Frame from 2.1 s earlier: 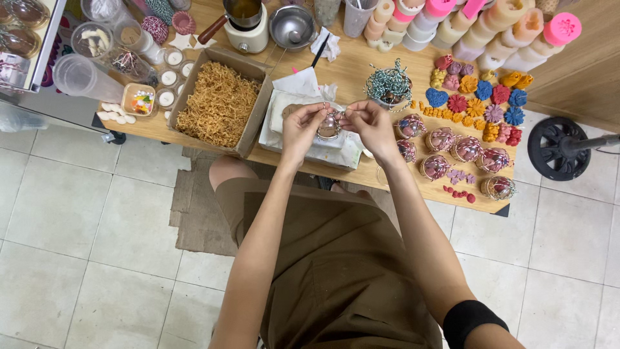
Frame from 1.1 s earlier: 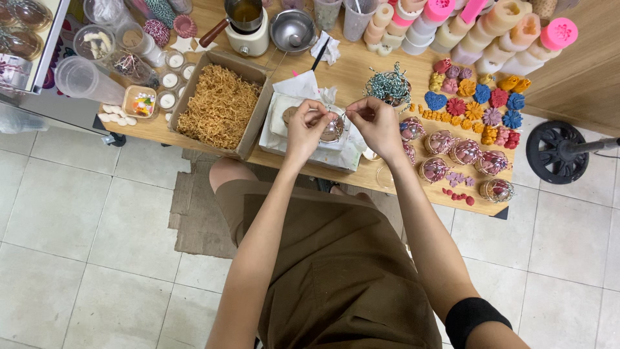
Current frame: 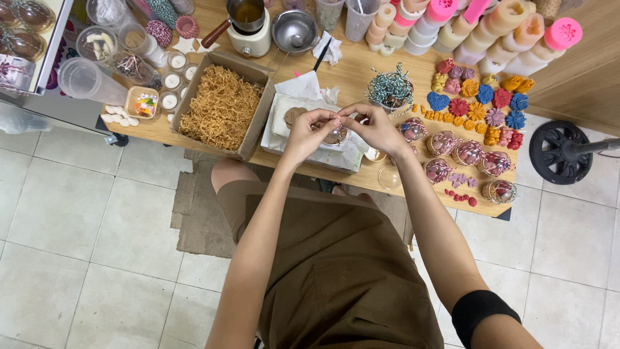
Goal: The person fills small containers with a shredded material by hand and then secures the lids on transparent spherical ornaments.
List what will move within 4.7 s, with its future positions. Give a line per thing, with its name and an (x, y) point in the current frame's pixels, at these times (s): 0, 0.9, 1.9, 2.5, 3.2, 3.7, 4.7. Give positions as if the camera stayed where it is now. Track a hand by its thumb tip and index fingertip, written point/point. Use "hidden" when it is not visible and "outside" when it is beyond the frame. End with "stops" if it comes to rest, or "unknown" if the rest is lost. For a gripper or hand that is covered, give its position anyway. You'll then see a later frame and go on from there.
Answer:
left hand: (337, 123)/(338, 119) (339, 121)/(337, 119) (338, 129)/(337, 121) (335, 126)/(334, 124) (330, 131)/(327, 129) (324, 134)/(315, 117) (332, 112)/(338, 106)
right hand: (342, 121)/(339, 117) (350, 119)/(348, 119) (345, 123)/(337, 116) (348, 119)/(345, 115) (350, 115)/(351, 115) (355, 109)/(353, 102) (349, 119)/(349, 117)

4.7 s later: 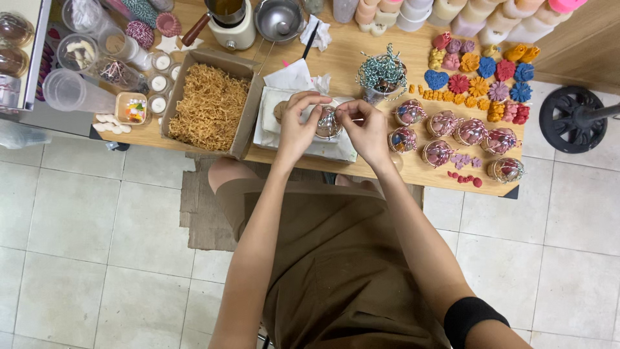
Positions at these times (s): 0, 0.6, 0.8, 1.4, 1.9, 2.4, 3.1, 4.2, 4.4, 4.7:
clear spherical ornament with green-white twine: (326, 123) (327, 124) (327, 124) (325, 125) (323, 125) (327, 134) (328, 138) (330, 133) (328, 133) (335, 135)
left hand: (321, 107)/(327, 100) (333, 120)/(334, 111) (332, 120)/(333, 112) (333, 119)/(331, 114) (317, 137)/(319, 101) (322, 150)/(324, 119) (322, 147)/(325, 129) (323, 151)/(318, 114) (320, 153)/(314, 116) (321, 158)/(313, 123)
right hand: (340, 114)/(340, 111) (342, 120)/(342, 118) (343, 121)/(342, 120) (341, 120)/(342, 123) (335, 141)/(346, 115) (329, 147)/(342, 118) (331, 151)/(342, 116) (334, 158)/(338, 105) stops

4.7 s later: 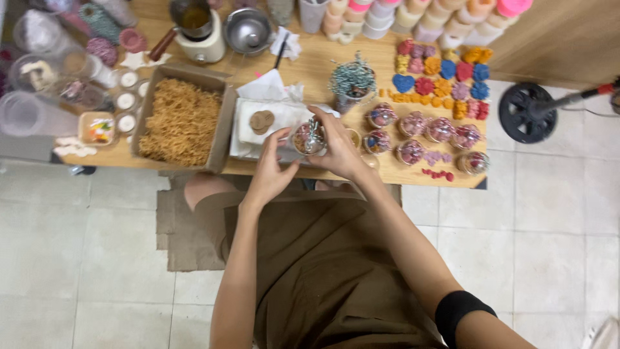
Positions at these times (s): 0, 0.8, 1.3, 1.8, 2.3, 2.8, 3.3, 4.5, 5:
clear spherical ornament with green-white twine: (310, 139) (402, 176) (396, 166) (397, 164) (393, 162) (387, 163) stops
small round gold container: (350, 140) (350, 140) (350, 140) (350, 140) (350, 140) (350, 140) (350, 140) (282, 126) (267, 135)
clear plastic dome lid: (370, 160) (370, 160) (370, 160) (370, 160) (370, 160) (358, 160) (345, 159) hidden hidden
left hand: (298, 162)/(288, 128) (303, 175)/(295, 146) (300, 180)/(293, 153) (299, 182)/(292, 157) (345, 189)/(346, 173) (358, 174)/(362, 161) (334, 194)/(341, 172) (272, 189)/(270, 178) (227, 189)/(225, 184)
right hand: (310, 159)/(311, 107) (385, 184)/(419, 160) (382, 175)/(411, 151) (377, 168)/(420, 154) (376, 173)/(413, 155) (374, 177)/(407, 161) (361, 169)/(365, 148) (292, 143)/(292, 125) (164, 127)/(123, 106)

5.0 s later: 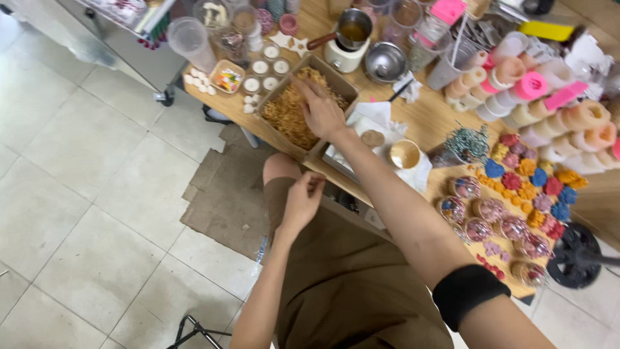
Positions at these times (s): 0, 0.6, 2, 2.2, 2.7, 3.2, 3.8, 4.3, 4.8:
clump of tan shredded paper: hidden (309, 100) (361, 146) hidden hidden hidden hidden hidden hidden
left hand: (322, 183)/(322, 178) (320, 125)/(302, 84) (352, 124)/(378, 113) (389, 134)/(407, 114) (391, 150)/(423, 140) (407, 168)/(422, 160) (388, 161)/(412, 153) (423, 217)/(435, 177) (402, 169)/(450, 178)
right hand: (305, 109)/(292, 77) (313, 109)/(312, 91) (370, 137)/(363, 113) (371, 160)/(375, 128) (390, 165)/(391, 137) (421, 163)/(418, 132) (397, 163)/(401, 131) (364, 188)/(362, 155) (385, 189)/(382, 159)

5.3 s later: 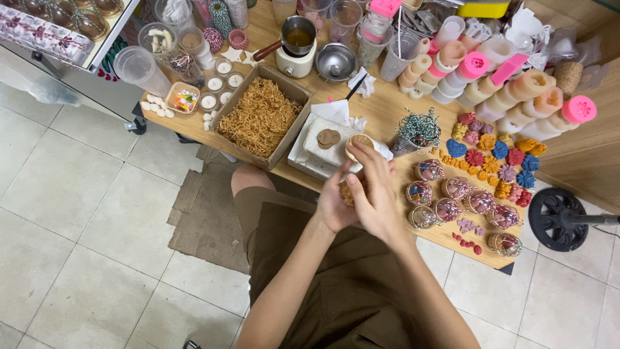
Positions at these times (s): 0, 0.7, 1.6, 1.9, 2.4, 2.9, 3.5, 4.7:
clump of tan shredded paper: (348, 192) (362, 157) (360, 159) (358, 161) (358, 166) (361, 174) (361, 176) (357, 143)
left hand: (347, 158)/(384, 158) (357, 165)/(354, 155) (362, 166)/(364, 160) (361, 166)/(358, 160) (358, 173)/(350, 157) (360, 172)/(360, 162) (354, 170)/(342, 160) (351, 175)/(352, 156)
right hand: (348, 179)/(351, 147) (367, 167)/(370, 155) (370, 168)/(371, 156) (370, 166)/(369, 160) (365, 175)/(364, 158) (368, 176)/(368, 158) (374, 172)/(371, 164) (371, 153)/(370, 143)

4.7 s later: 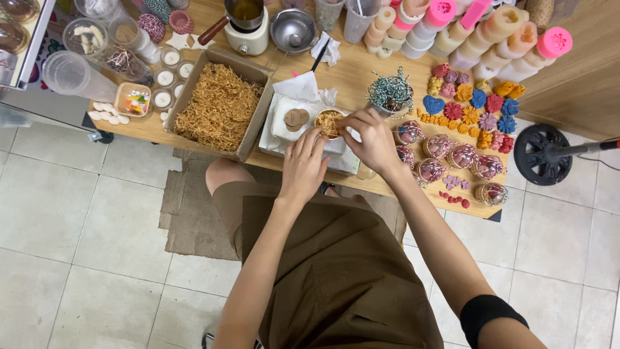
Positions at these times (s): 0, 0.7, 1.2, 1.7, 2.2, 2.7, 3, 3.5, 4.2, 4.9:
clump of tan shredded paper: (328, 124) (335, 124) (332, 120) (334, 122) (329, 128) (323, 136) stops
clump of tan shredded paper: hidden hidden hidden hidden hidden (226, 130) (234, 125) (252, 122) hidden hidden
left hand: (327, 159)/(324, 140) (329, 147)/(332, 120) (328, 146)/(334, 130) (329, 144)/(332, 125) (315, 160)/(308, 142) (247, 175)/(239, 170) (219, 147)/(243, 138) (226, 128)/(250, 117) (285, 130)/(308, 102) (347, 154)/(375, 138)
right hand: (344, 133)/(341, 123) (368, 120)/(352, 110) (359, 141)/(347, 127) (352, 132)/(344, 118) (294, 115)/(286, 101) (226, 140)/(216, 131) (242, 124)/(239, 114) (262, 98)/(239, 105) (292, 171)/(282, 143) (341, 152)/(338, 115)

